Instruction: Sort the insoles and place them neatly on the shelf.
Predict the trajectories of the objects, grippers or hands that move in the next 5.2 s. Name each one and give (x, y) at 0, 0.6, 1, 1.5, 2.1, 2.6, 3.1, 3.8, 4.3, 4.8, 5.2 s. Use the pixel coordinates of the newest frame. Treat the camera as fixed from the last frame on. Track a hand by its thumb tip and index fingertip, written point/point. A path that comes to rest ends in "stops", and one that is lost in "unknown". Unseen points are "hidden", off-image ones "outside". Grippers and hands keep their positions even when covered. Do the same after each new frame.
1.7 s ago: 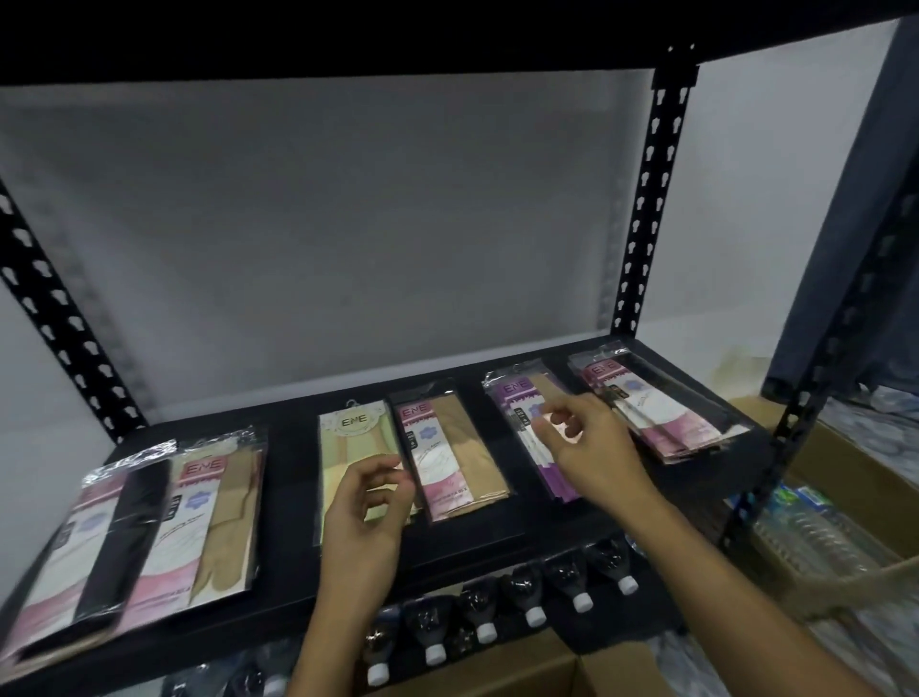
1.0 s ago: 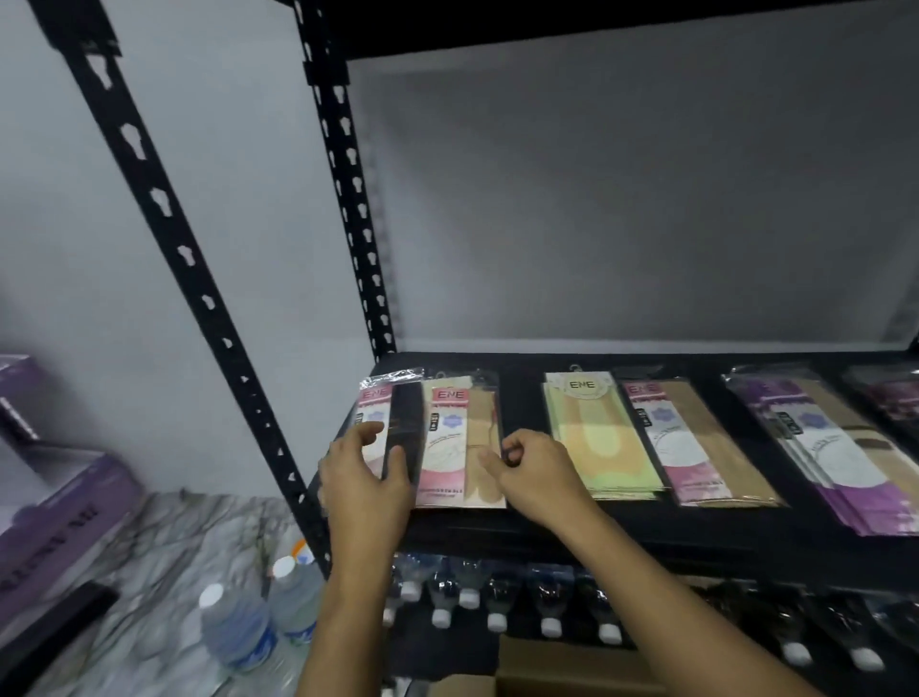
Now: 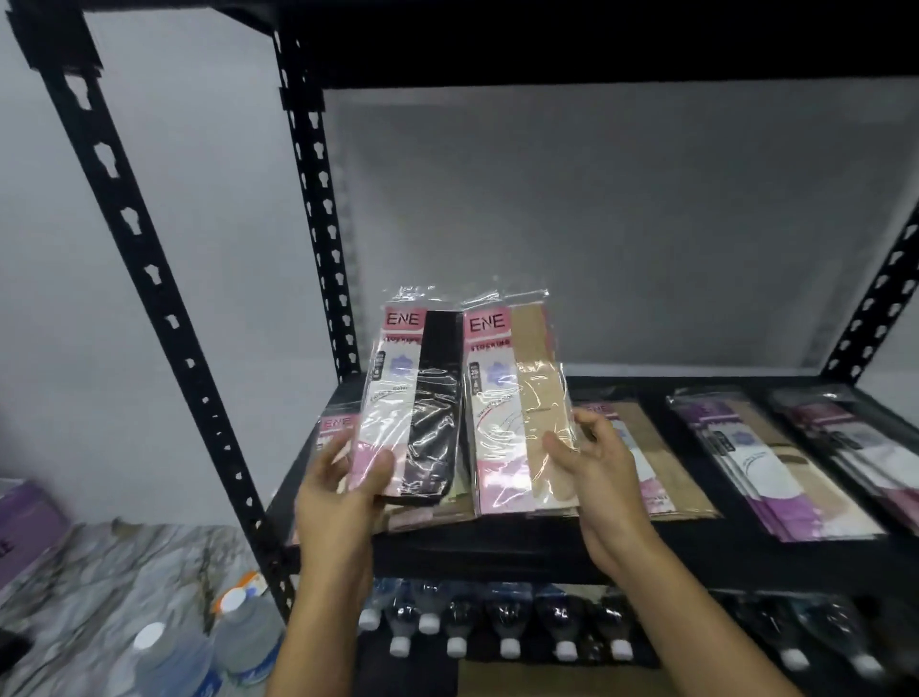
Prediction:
black hosiery packet with pink label: (412, 400) (585, 403) (601, 405) (572, 423) (592, 428) (684, 408) (828, 405) (907, 453) (911, 455) (918, 458) (918, 458)
beige hosiery packet with pink label: (517, 405) (744, 421) (724, 428) (637, 450) (644, 444) stops
left hand: (389, 457)/(359, 428) (586, 477)/(553, 442) (598, 472)/(576, 440) (566, 483)/(546, 453) (587, 491)/(566, 461) (681, 482)/(650, 450) (731, 475)/(716, 456) (714, 518)/(704, 499) (709, 519)/(700, 500) (720, 499)/(713, 476) (565, 478)/(549, 447)
right hand: (541, 438)/(552, 415) (785, 463)/(793, 438) (761, 454)/(775, 438) (671, 458)/(678, 461) (684, 436)/(680, 438) (732, 445)/(734, 436) (884, 436)/(893, 427) outside outside (879, 453)/(874, 450) (647, 460)/(645, 450)

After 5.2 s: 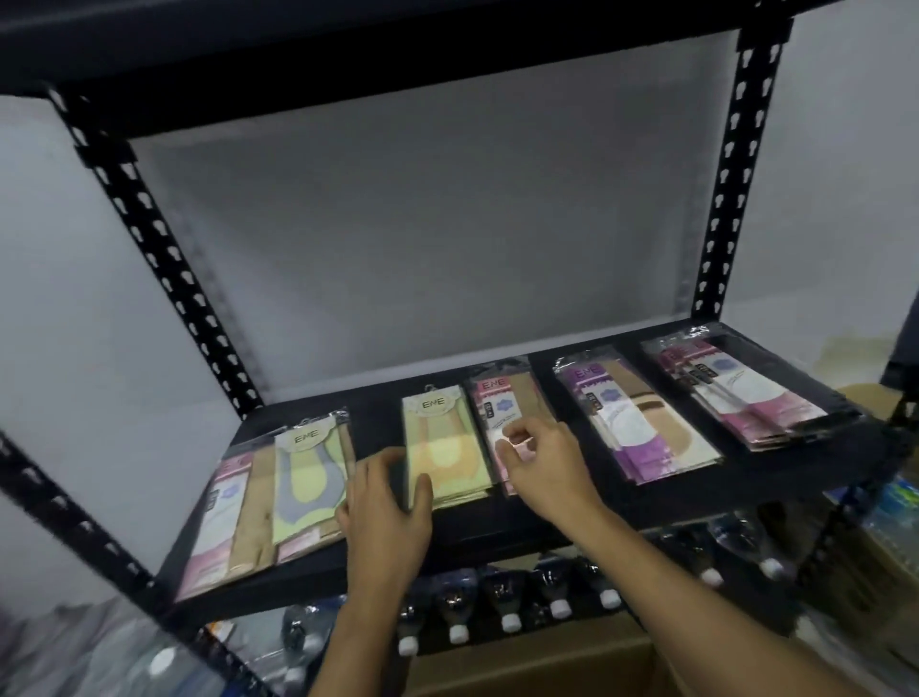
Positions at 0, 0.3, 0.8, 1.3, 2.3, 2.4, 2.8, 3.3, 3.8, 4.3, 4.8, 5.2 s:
beige hosiery packet with pink label: (233, 517) (233, 517) (233, 517) (232, 492) (439, 403) (439, 403) (357, 432) (323, 448) (355, 434) (476, 393) (519, 416) (522, 419)
green packet with grey foot liner: (312, 477) (312, 477) (312, 477) (322, 456) (551, 380) (551, 382) (461, 415) (428, 439) stops
left hand: (423, 476)/(405, 450) (276, 519)/(251, 502) (243, 552)/(185, 539) (214, 543)/(182, 529) (443, 465)/(419, 440) (442, 467)/(418, 439) (361, 496)/(331, 471) (317, 513)/(295, 490) (352, 499)/(329, 474) (480, 452)/(455, 426) (531, 440)/(499, 432) (532, 446)/(496, 438)
right hand: (499, 441)/(501, 431) (369, 481)/(382, 470) (324, 499)/(351, 493) (353, 473)/(353, 465) (590, 427)/(596, 413) (589, 429)/(595, 414) (498, 445)/(503, 435) (462, 448)/(474, 448) (457, 436)/(462, 442) (512, 430)/(517, 417) (561, 429)/(568, 431) (564, 435)/(573, 445)

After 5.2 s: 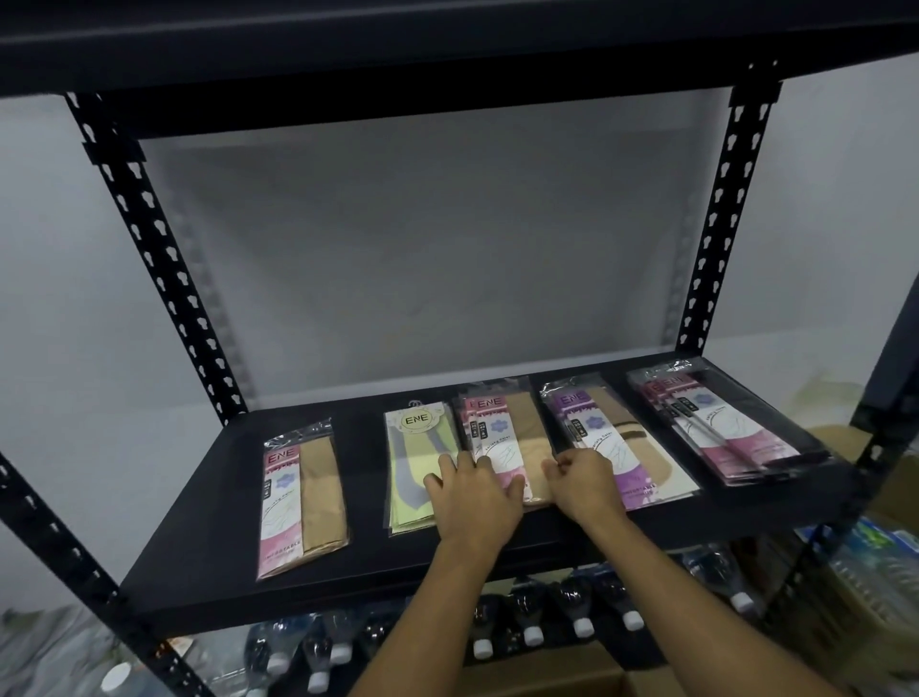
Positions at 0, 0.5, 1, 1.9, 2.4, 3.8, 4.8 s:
beige hosiery packet with pink label: (302, 500) (302, 500) (302, 500) (356, 438) (494, 417) (509, 446) (509, 446)
left hand: (517, 469)/(482, 459) (437, 472)/(415, 454) (281, 533)/(239, 519) (336, 500)/(321, 466) (482, 469)/(458, 435) (424, 474)/(409, 452) (404, 490)/(402, 463)
right hand: (549, 460)/(556, 470) (487, 454)/(502, 439) (310, 520)/(338, 512) (386, 489)/(397, 459) (530, 464)/(541, 436) (488, 455)/(499, 432) (424, 476)/(447, 459)

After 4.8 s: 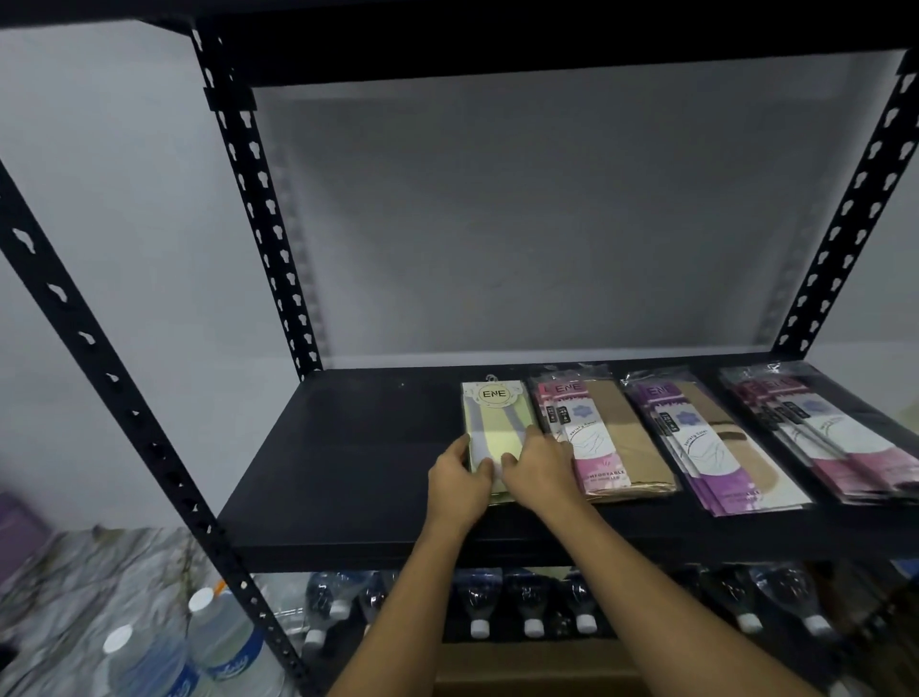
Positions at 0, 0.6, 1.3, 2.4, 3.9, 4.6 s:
green packet with grey foot liner: (500, 434) (500, 435) (479, 447) (386, 428) stops
stack of green foot liner packets: (500, 441) (499, 442) (479, 453) (386, 433) stops
left hand: (487, 464)/(484, 436) (489, 472)/(490, 441) (465, 479)/(446, 446) (352, 453)/(352, 428) (609, 465)/(579, 434) (591, 467)/(583, 436)
right hand: (507, 452)/(528, 438) (518, 458)/(531, 432) (490, 470)/(509, 444) (396, 453)/(411, 435) (629, 446)/(646, 422) (625, 464)/(639, 436)

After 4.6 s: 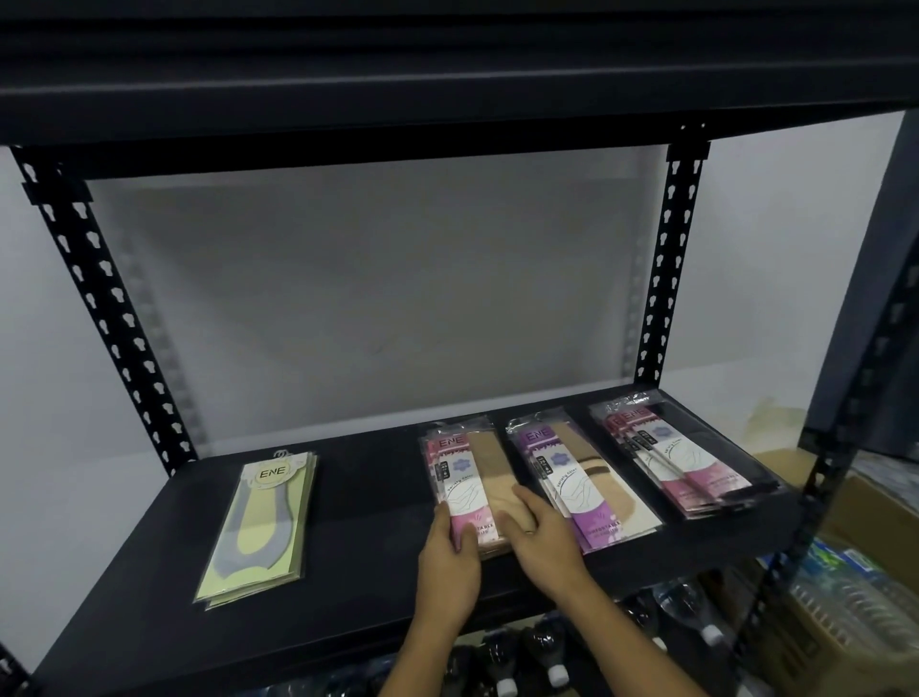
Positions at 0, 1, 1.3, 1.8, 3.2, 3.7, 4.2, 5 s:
beige hosiery packet with pink label: (474, 481) (462, 483) (412, 490) (382, 493) (385, 501) stops
stack of beige hosiery packets: (474, 487) (462, 490) (412, 498) (382, 499) (386, 507) stops
stack of purple-label hosiery packets: (580, 479) (580, 479) (580, 479) (580, 479) (570, 470) (558, 471) (498, 472) (497, 473)
left hand: (468, 525)/(461, 494) (447, 528)/(443, 494) (388, 534)/(388, 503) (350, 540)/(354, 508) (597, 519)/(568, 480) (574, 527)/(551, 484) (498, 528)/(485, 488) (504, 525)/(483, 489)
right hand: (498, 517)/(513, 485) (484, 511)/(498, 490) (429, 521)/(447, 494) (394, 526)/(416, 495) (613, 502)/(619, 477) (597, 504)/(605, 477) (526, 508)/(535, 482) (527, 508)/(532, 483)

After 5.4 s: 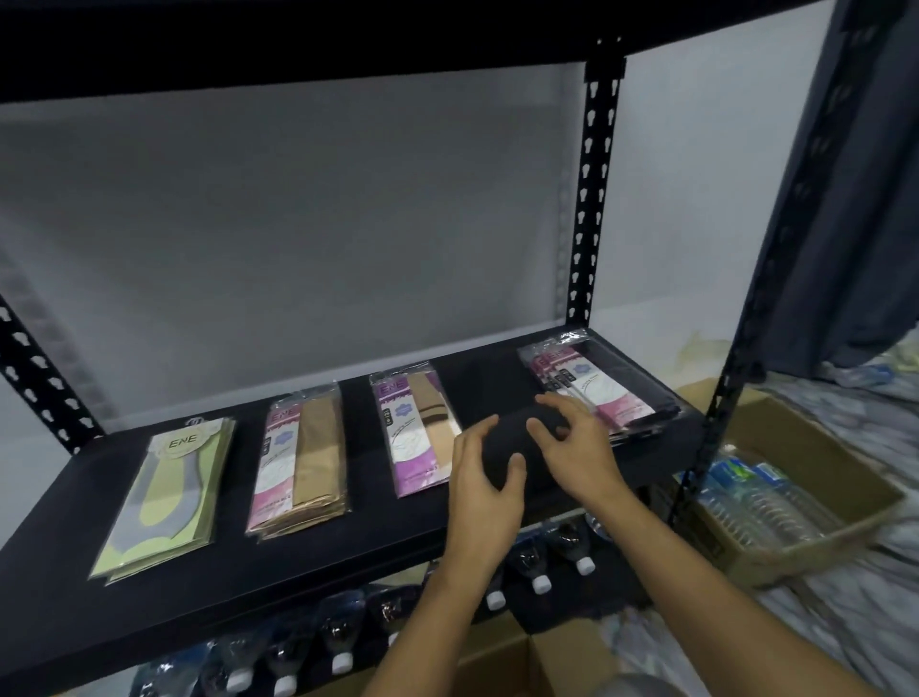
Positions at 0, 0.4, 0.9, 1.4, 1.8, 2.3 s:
black hosiery packet with pink label: (603, 381) (603, 381) (595, 382) (589, 382) (579, 381) (519, 382)
stack of black hosiery packets: (599, 387) (599, 387) (592, 387) (587, 387) (578, 386) (517, 387)
left hand: (519, 454)/(503, 416) (624, 431)/(586, 400) (639, 426)/(603, 394) (626, 426)/(588, 390) (610, 428)/(584, 393) (541, 427)/(524, 393)
right hand: (529, 421)/(533, 396) (650, 377)/(657, 360) (635, 398)/(649, 378) (621, 400)/(641, 378) (611, 401)/(619, 382) (546, 405)/(552, 389)

